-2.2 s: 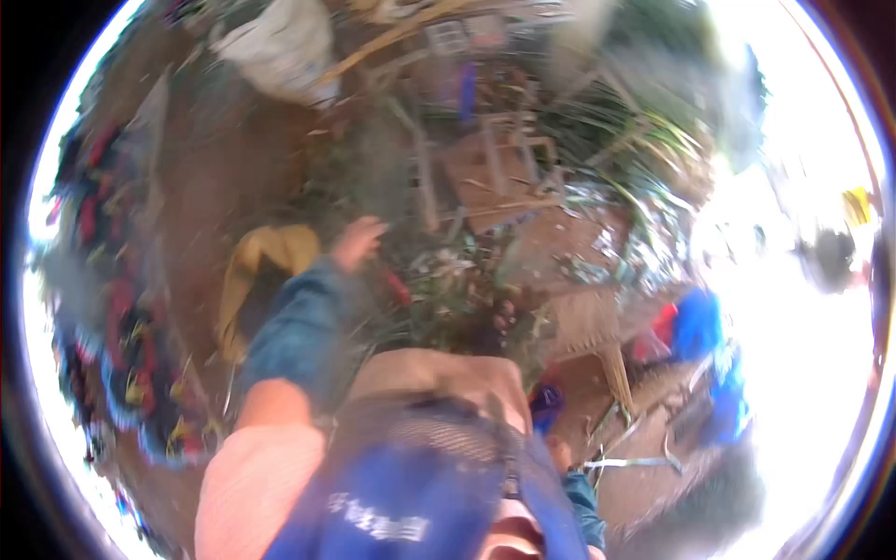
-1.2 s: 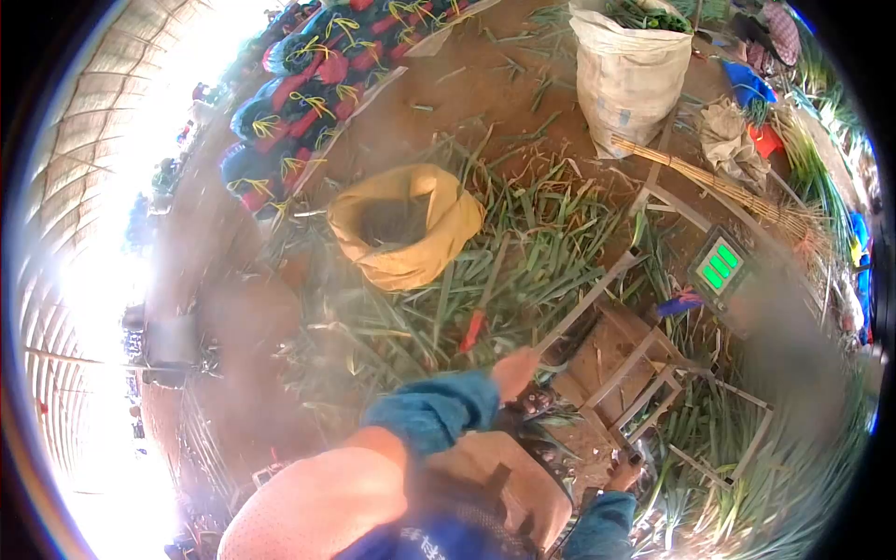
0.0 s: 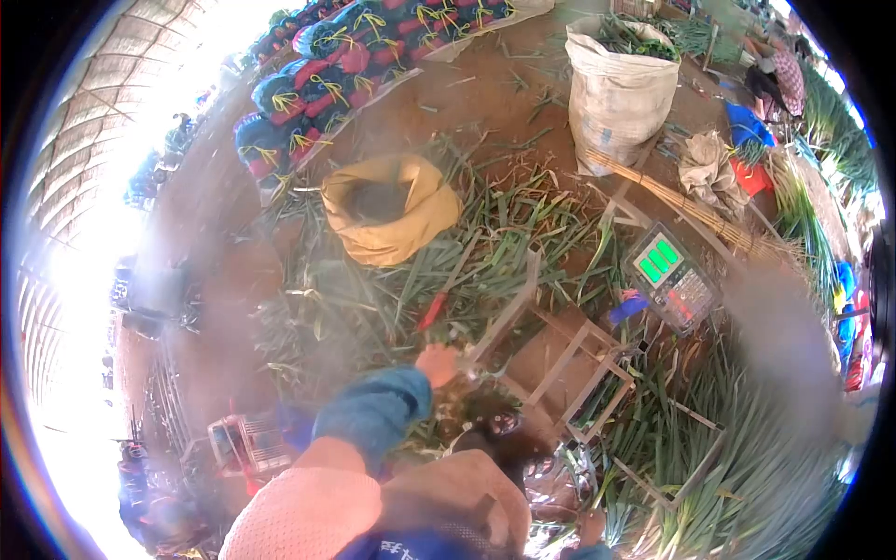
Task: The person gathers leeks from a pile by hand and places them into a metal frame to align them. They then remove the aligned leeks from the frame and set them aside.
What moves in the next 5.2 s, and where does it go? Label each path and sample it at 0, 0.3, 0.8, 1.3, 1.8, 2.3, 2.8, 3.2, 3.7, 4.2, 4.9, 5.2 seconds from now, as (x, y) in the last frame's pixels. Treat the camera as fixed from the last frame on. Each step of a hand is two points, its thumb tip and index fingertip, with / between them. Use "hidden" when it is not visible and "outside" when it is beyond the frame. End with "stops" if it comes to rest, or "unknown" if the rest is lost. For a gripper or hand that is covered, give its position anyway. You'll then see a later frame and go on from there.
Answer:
metal frame with folding end plate: (571, 371) (571, 371) (631, 419) (610, 403) (602, 394) (609, 393) (607, 399) (610, 407) (609, 408) (612, 411) (607, 409) (606, 404)
left hand: (459, 366)/(453, 355) (537, 389)/(535, 373) (592, 458)/(590, 450) (590, 433)/(584, 431) (588, 433)/(586, 426) stops
right hand: (585, 511)/(582, 510) (579, 527)/(581, 528) (649, 527)/(656, 522) (684, 485)/(693, 477) (695, 461)/(703, 456) (690, 502)/(687, 501) (647, 544)/(645, 541) (644, 532)/(641, 529) (642, 534)/(640, 532) (647, 535)/(649, 532) (643, 537)/(646, 531) (657, 514)/(662, 510)

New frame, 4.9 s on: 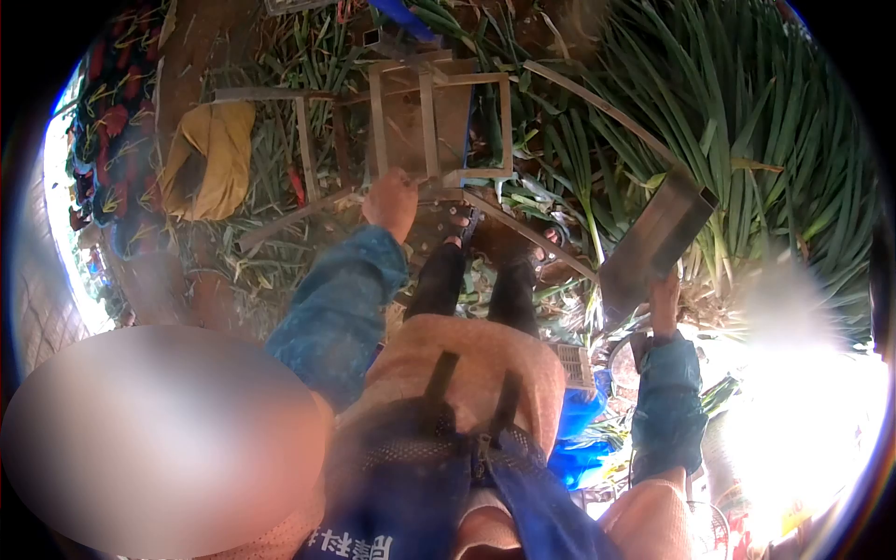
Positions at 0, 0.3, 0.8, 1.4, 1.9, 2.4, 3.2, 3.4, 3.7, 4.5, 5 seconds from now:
left hand: (412, 184)/(405, 183) (408, 184)/(405, 182) (406, 182)/(403, 180) (408, 184)/(402, 183) (389, 210)/(397, 206) (340, 253)/(346, 251) (425, 433)/(422, 429) (476, 404)/(475, 404) (393, 300)/(390, 302) (468, 263)/(469, 245) (456, 236)/(452, 219)
right hand: (653, 275)/(654, 263) (658, 229)/(664, 219) (650, 176)/(653, 168) (643, 168)/(643, 157) (550, 152)/(553, 154) (522, 343)/(536, 327) (527, 467)/(514, 460) (545, 432)/(543, 434) (516, 358)/(520, 354) (528, 338)/(529, 337) (647, 283)/(656, 278)

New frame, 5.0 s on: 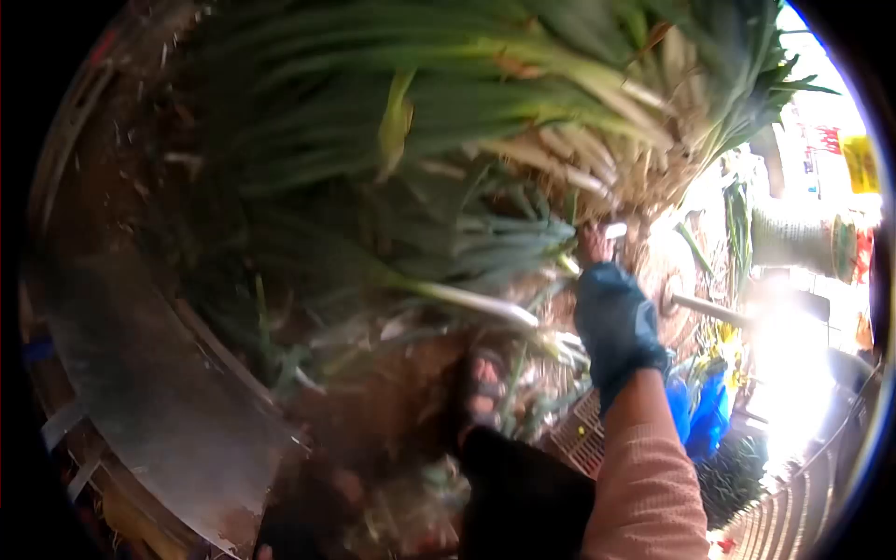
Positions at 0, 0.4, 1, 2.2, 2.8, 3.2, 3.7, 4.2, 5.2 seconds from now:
single leek with roots: (539, 235) (584, 308) (522, 320) (473, 303) (473, 303) (473, 303) (473, 303) hidden hidden
bunch of about five leeks: hidden (700, 39) (700, 39) (676, 51) (672, 62) (667, 67) (651, 77) (511, 242) (428, 296)
left hand: (265, 552)/(247, 530) outside outside/(598, 520) (470, 357)/(468, 347) (474, 361)/(467, 348) (486, 365)/(479, 355) (516, 370)/(508, 355) (531, 340)/(520, 307) (484, 365)/(493, 339)
right hand: (577, 247)/(579, 229) (638, 373)/(649, 358) (622, 471)/(640, 454) (696, 121)/(718, 114) (694, 132)/(707, 123) (693, 134)/(715, 111) (689, 168)/(703, 153) (588, 346)/(600, 257) (508, 418)/(536, 325)

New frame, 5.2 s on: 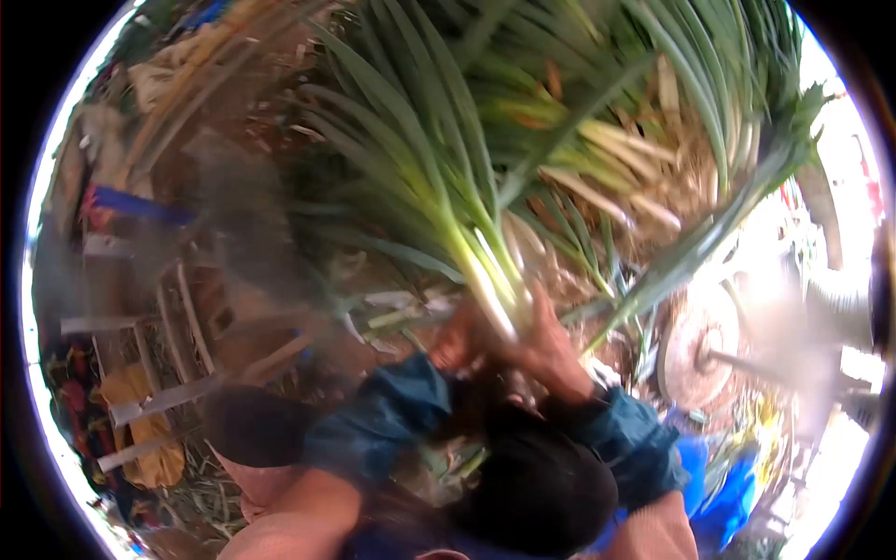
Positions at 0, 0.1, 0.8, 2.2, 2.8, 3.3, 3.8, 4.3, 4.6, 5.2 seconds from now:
bunch of about five leeks: (455, 231) (455, 215) (176, 512) (128, 358) (155, 322) (164, 322) (154, 329) (165, 333) (171, 340) (166, 350)
left hand: (487, 302)/(504, 295) (481, 292)/(510, 282) (179, 554)/outside (111, 392)/(113, 372) (186, 351)/(177, 334) (183, 338)/(174, 315) (186, 341)/(183, 326) (173, 306)/(167, 287) (187, 332)/(187, 322) (167, 345)/(170, 331)
right hand: (494, 348)/(534, 278) (500, 353)/(529, 277) outside (187, 278)/(163, 267) (218, 312)/(229, 302) (241, 304)/(247, 310) (199, 335)/(184, 314) (230, 323)/(220, 312) (218, 338)/(205, 317) (215, 340)/(210, 314)

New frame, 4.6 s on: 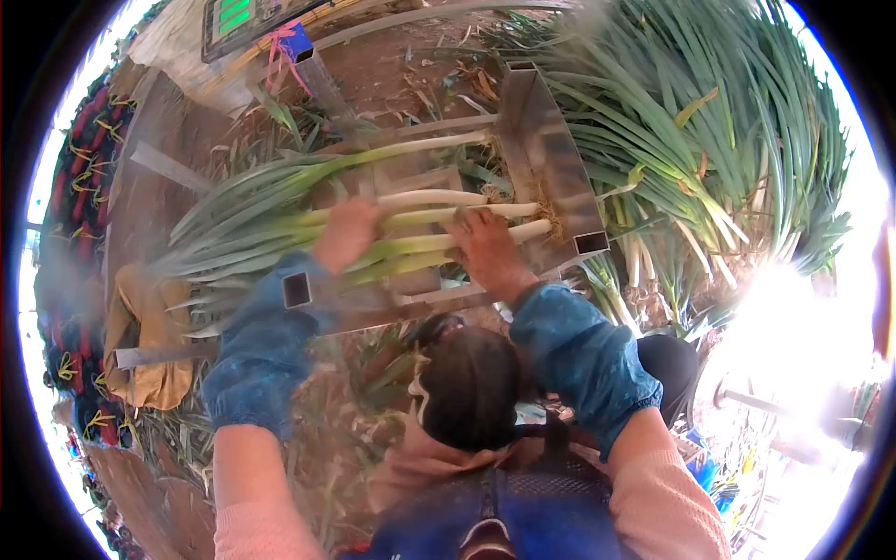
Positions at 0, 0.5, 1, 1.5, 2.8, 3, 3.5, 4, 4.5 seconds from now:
bunch of about five leeks: (357, 228) (342, 236) (338, 249) (335, 237) (372, 229) (372, 226) (360, 215) (365, 244) (363, 248)
left hand: (377, 229)/(382, 218) (334, 233)/(352, 219) (268, 263)/(263, 257) (67, 307)/(61, 286) (402, 251)/(396, 195) (401, 244)/(395, 195) (398, 222)/(388, 190) (401, 268)/(392, 210) (396, 284)/(394, 214)
right hand: (451, 246)/(449, 219) (444, 246)/(451, 219) (450, 239)/(441, 217) (471, 226)/(463, 212) (467, 261)/(462, 251) (483, 247)/(482, 242) (499, 217)/(496, 221) (506, 230)/(506, 229) (458, 251)/(467, 235)

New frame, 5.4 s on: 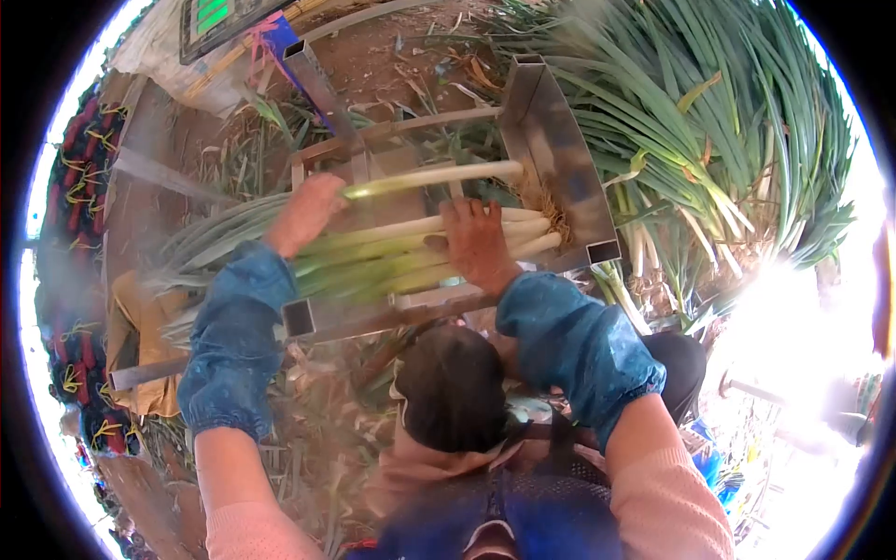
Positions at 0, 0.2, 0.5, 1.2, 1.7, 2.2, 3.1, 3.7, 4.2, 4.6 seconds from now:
bunch of about five leeks: (371, 245) (361, 250) (353, 249) (386, 262) stops
single leek with curved stem: hidden hidden hidden hidden (745, 345) (697, 320) (679, 297) (613, 258) (586, 280) (586, 280)
small bunch of leeks with a withered leaf: hidden hidden hidden hidden (679, 160) (679, 160) (679, 160) (678, 166) (641, 219) (675, 257)
left hand: (343, 205)/(341, 186) (338, 210)/(340, 187) (333, 204)/(338, 184) (323, 308)/(324, 292) (222, 364)/(197, 328) (567, 343)/(584, 310) (731, 330)/(731, 310) (666, 265)/(658, 259) (668, 253)/(653, 243) (694, 267)/(689, 268)
right hand: (435, 237)/(446, 202) (449, 228)/(452, 200) (454, 241)/(446, 215) (487, 262)/(482, 246) (763, 318)/(759, 312) (638, 364)/(640, 367) (685, 408)/(700, 381) (721, 216)/(728, 201) (682, 295)/(680, 287) (705, 357)/(702, 341)

